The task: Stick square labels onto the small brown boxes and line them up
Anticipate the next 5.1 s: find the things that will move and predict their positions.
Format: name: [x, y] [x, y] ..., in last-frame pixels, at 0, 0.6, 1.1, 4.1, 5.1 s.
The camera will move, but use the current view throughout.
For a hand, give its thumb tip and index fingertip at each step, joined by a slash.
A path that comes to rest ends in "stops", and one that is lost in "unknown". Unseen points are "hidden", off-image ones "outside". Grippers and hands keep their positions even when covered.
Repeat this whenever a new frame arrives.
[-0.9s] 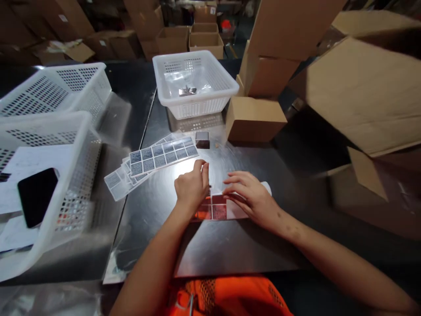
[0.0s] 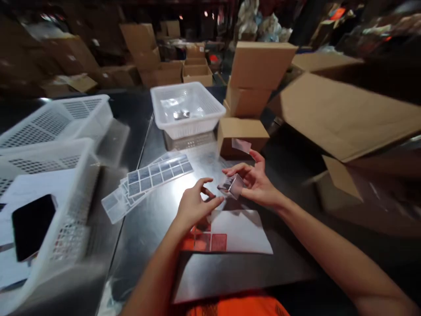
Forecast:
small brown box: [232, 185] [234, 205] [238, 209] [219, 194] [239, 206]
square label: [241, 146] [257, 192] [242, 211] hidden hidden
left hand: [221, 198]/[213, 182] [230, 211]/[232, 194] [230, 215]/[233, 196] [235, 211]/[224, 190] [234, 215]/[228, 198]
right hand: [232, 188]/[243, 153] [268, 191]/[267, 189] [252, 206]/[251, 189] unknown

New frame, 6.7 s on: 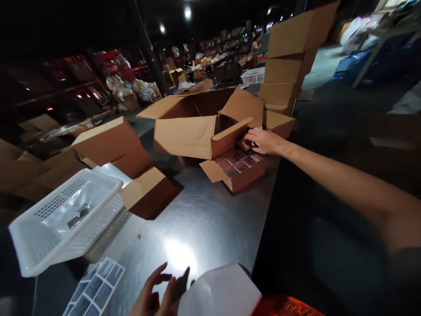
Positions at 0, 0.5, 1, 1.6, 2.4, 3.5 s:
small cardboard carton with lid: [238, 165] [238, 165] [236, 165] [234, 170] [237, 181] [236, 185]
right hand: [251, 145]/[245, 144] [241, 147]/[243, 144] [251, 133]/[253, 132] unknown

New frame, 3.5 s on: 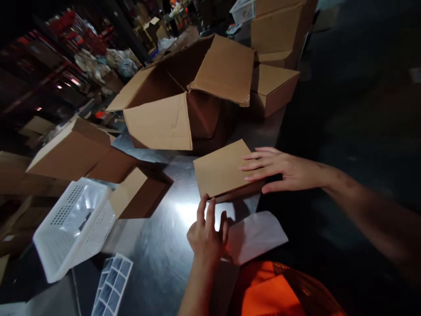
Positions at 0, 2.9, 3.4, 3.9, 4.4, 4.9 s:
label sheet with white backing: [253, 237] outside outside outside outside outside
small cardboard carton with lid: [138, 193] [142, 193] [136, 209] [147, 222] [147, 224] [169, 239]
left hand: [219, 211]/[214, 199] [170, 263]/[173, 249] [171, 263]/[174, 249] [161, 263]/[167, 260] [137, 272]/[119, 266] [141, 285]/[139, 277]
right hand: [259, 191]/[244, 181] [98, 212]/[112, 195] [120, 244]/[127, 220] [126, 240]/[129, 202] [125, 252]/[126, 208] [124, 270]/[112, 232]

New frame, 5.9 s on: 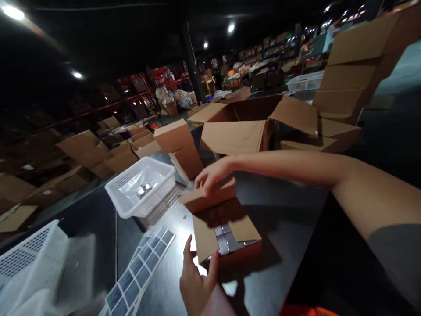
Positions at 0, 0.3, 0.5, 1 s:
small cardboard carton with lid: [225, 233] [225, 226] [225, 228] [227, 217]
left hand: [211, 248]/[191, 236] [209, 247]/[190, 236] [206, 244]/[189, 237] [212, 238]/[198, 234]

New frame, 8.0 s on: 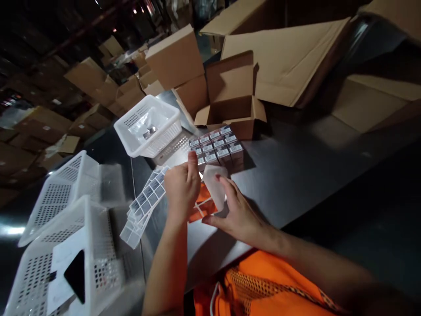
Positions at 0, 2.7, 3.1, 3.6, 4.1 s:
label sheet with white backing: [209, 193] hidden [203, 219] [214, 235] [214, 235]
small brown box: [236, 153] [236, 153] [236, 153] [218, 186] [222, 191]
square label: hidden [251, 133] [233, 138] [212, 198] [223, 191]
right hand: [203, 219]/[213, 177] [254, 133]/[256, 130] [241, 156]/[238, 124] [227, 194]/[224, 194] [222, 183]/[223, 171]

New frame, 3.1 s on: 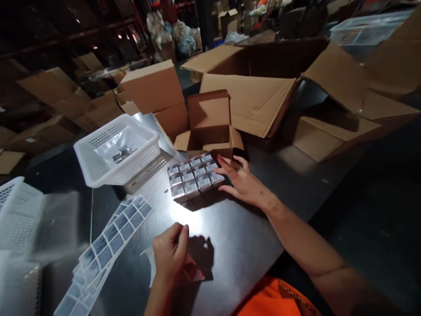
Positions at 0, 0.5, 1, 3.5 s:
label sheet with white backing: [181, 268] [194, 290] stops
small brown box: [218, 179] [198, 222] [203, 227] [207, 216]
square label: [213, 168] [191, 247] [204, 230] hidden
left hand: [185, 225]/[185, 241] [209, 233]/[197, 216] [209, 236]/[195, 214] [206, 239]/[195, 208]
right hand: [221, 184]/[218, 156] [209, 238]/[205, 241] [202, 223]/[204, 205] unknown

